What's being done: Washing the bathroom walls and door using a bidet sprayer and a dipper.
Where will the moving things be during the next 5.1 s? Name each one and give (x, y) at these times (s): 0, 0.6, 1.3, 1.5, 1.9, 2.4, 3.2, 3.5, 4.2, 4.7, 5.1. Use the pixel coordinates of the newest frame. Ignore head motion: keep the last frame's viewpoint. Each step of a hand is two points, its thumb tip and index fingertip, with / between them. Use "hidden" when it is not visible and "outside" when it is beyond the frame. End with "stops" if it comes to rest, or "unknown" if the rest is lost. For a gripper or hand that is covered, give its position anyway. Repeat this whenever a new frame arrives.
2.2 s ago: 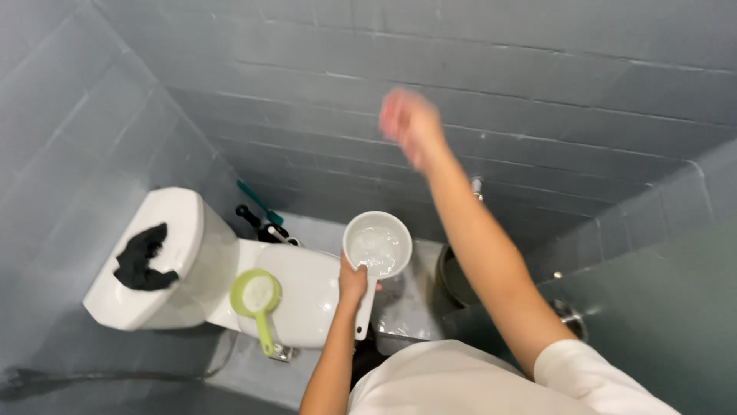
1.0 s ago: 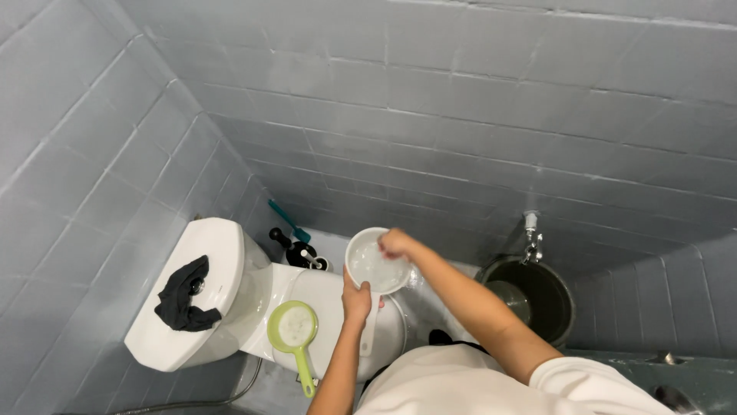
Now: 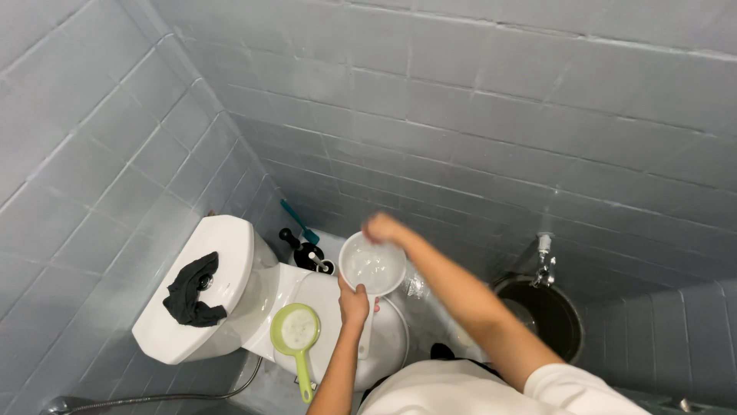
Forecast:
white plastic dipper: (372, 264) (359, 266) (373, 266) (376, 270) (376, 267) (402, 268) (413, 270) (430, 271) (412, 271) (434, 273) (434, 268)
left hand: (359, 285)/(341, 270) (355, 288)/(327, 278) (373, 304)/(338, 272) (381, 303)/(344, 275) (377, 302)/(341, 275) (394, 306)/(363, 268) (404, 304)/(375, 268) (419, 308)/(391, 267) (408, 308)/(377, 274) (430, 308)/(402, 269) (424, 303)/(398, 264)
right hand: (368, 231)/(373, 245) (343, 85)/(327, 61) (383, 264)/(378, 273) (386, 230)/(376, 229) (402, 164)/(391, 154) (408, 263)/(405, 270) (445, 244)/(435, 242) (432, 269)/(431, 272) (437, 250)/(427, 253) (461, 233)/(453, 224) (487, 231)/(478, 230)

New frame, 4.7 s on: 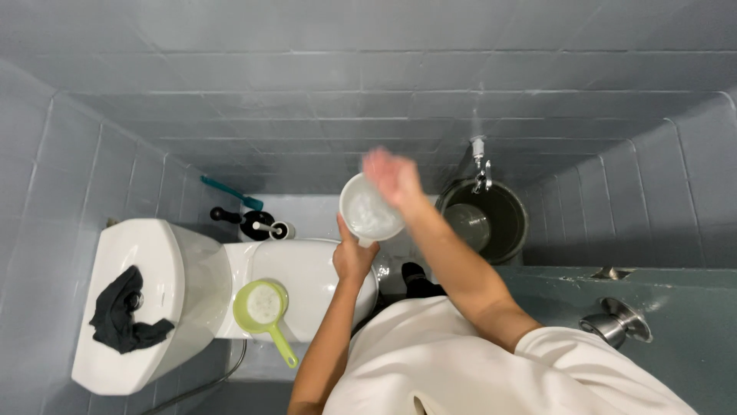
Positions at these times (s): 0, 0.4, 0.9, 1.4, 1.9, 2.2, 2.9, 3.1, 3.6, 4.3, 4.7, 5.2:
white plastic dipper: (372, 209) (370, 204) (385, 193) (379, 204) (414, 195) (410, 208) (429, 174) (447, 166) (454, 156) (443, 172) (442, 162) (423, 175)
left hand: (376, 244)/(339, 215) (369, 241)/(334, 211) (379, 232)/(349, 194) (372, 236)/(341, 201) (396, 228)/(375, 185) (398, 238)/(376, 198) (412, 208)/(391, 167) (425, 197)/(410, 152) (428, 187)/(417, 142) (414, 199)/(404, 152) (418, 195)/(404, 152) (405, 208)/(385, 167)
right hand: (390, 159)/(380, 151) (412, 151)/(403, 152) (390, 182)/(380, 184) outside (394, 202)/(396, 209) (441, 89)/(432, 81) (442, 112)/(439, 119) (437, 132)/(437, 140) (444, 161)/(437, 158) (435, 183)/(430, 186) (419, 181)/(421, 190) (515, 30)/(516, 13)

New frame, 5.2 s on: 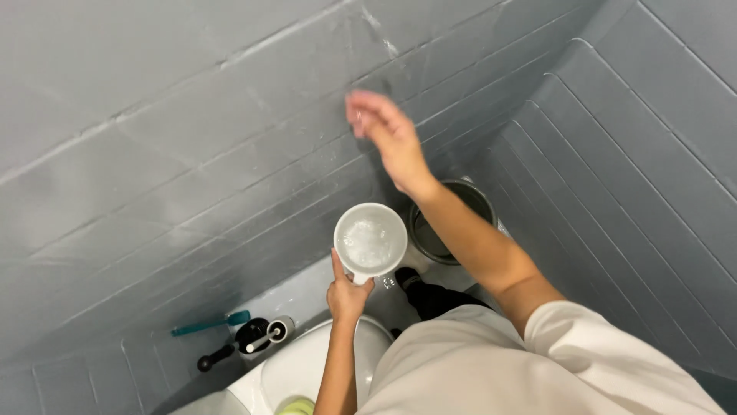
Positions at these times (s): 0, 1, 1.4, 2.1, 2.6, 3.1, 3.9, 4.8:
white plastic dipper: (370, 240) (353, 280) (373, 285) (415, 271) (444, 260) (447, 245) (481, 221) (466, 226)
left hand: (370, 281)/(333, 252) (361, 319)/(317, 297) (379, 328)/(336, 299) (416, 314)/(376, 282) (443, 302)/(405, 268) (451, 281)/(413, 253) (481, 265)/(440, 231) (473, 267)/(429, 239)
right hand: (364, 121)/(356, 106) (315, 186)/(299, 167) (365, 261)/(370, 261) (443, 134)/(423, 114) (440, 256)/(432, 252) (457, 145)/(439, 137) (442, 215)/(446, 218) (476, 195)/(459, 185)

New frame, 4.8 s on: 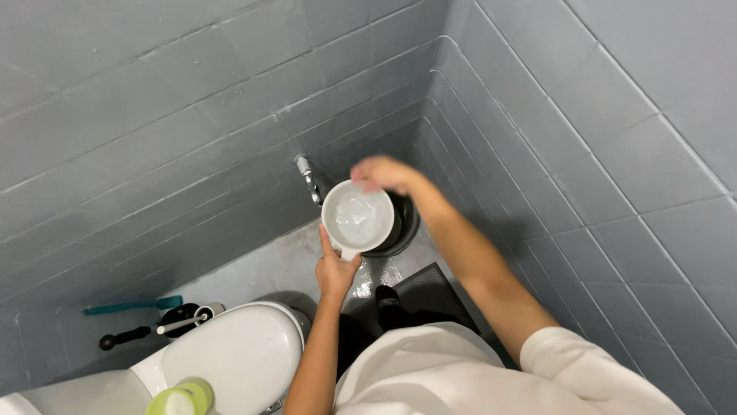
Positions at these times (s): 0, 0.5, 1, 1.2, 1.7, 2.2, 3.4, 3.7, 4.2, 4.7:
white plastic dipper: (357, 217) (380, 205) (356, 216) (354, 211) (375, 203) (358, 202) (386, 195) (396, 196) (425, 198) (415, 189)
left hand: (360, 257)/(321, 227) (375, 246)/(344, 209) (352, 253)/(317, 217) (350, 250)/(318, 215) (364, 246)/(336, 206) (354, 241)/(319, 205) (374, 234)/(346, 195) (381, 236)/(358, 193) (404, 236)/(389, 191) (393, 223)/(376, 179)
right hand: (366, 187)/(351, 176) (372, 213)/(375, 220) unknown

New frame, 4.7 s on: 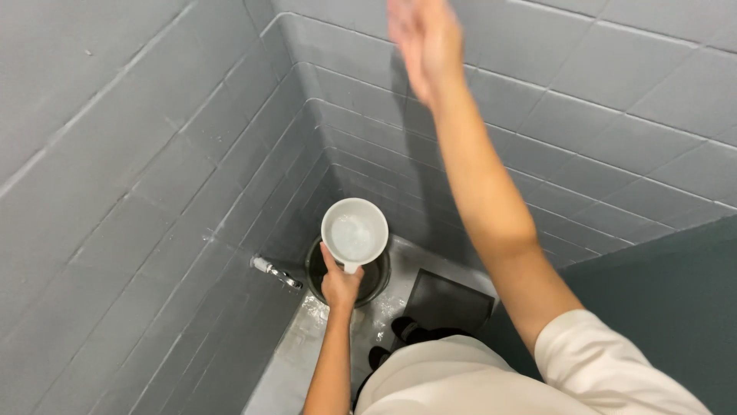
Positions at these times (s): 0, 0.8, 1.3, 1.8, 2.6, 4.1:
white plastic dipper: (355, 232) (365, 239) (350, 245) (392, 224) (390, 222) (470, 248)
left hand: (357, 270)/(319, 245) (369, 277)/(333, 252) (353, 281)/(315, 256) (388, 266)/(356, 231) (385, 261)/(355, 228) (443, 279)/(430, 232)

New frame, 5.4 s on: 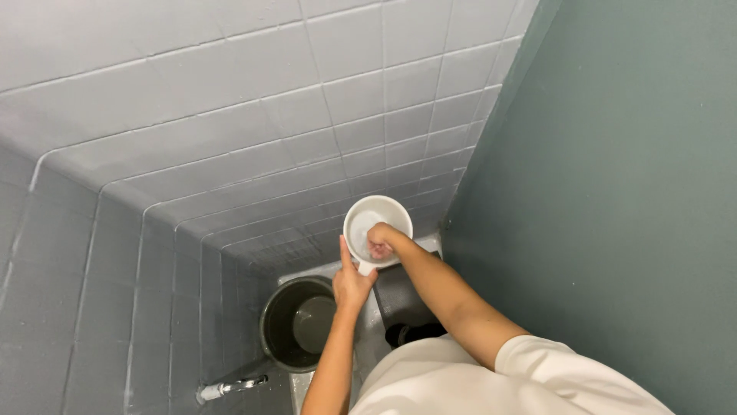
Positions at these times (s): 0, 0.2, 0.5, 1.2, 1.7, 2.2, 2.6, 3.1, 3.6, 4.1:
white plastic dipper: (378, 232) (370, 242) (356, 240) (392, 238) (375, 246) (381, 237) (411, 238) (375, 269) (377, 251) (383, 254)
left hand: (374, 273)/(341, 240) (371, 280)/(339, 250) (356, 277)/(320, 249) (383, 273)/(355, 236) (371, 281)/(341, 249) (377, 275)/(347, 242) (401, 279)/(374, 239) (375, 300)/(346, 271) (377, 287)/(345, 258) (381, 292)/(352, 260)
right hand: (373, 240)/(373, 251) (354, 194)/(353, 203) (401, 21)/outside (383, 231)/(389, 234) (423, 51)/(409, 33) (415, 145)/(406, 148) (399, 249)/(401, 247) (459, 33)/(448, 18) (386, 221)/(382, 224) (379, 253)/(380, 258)

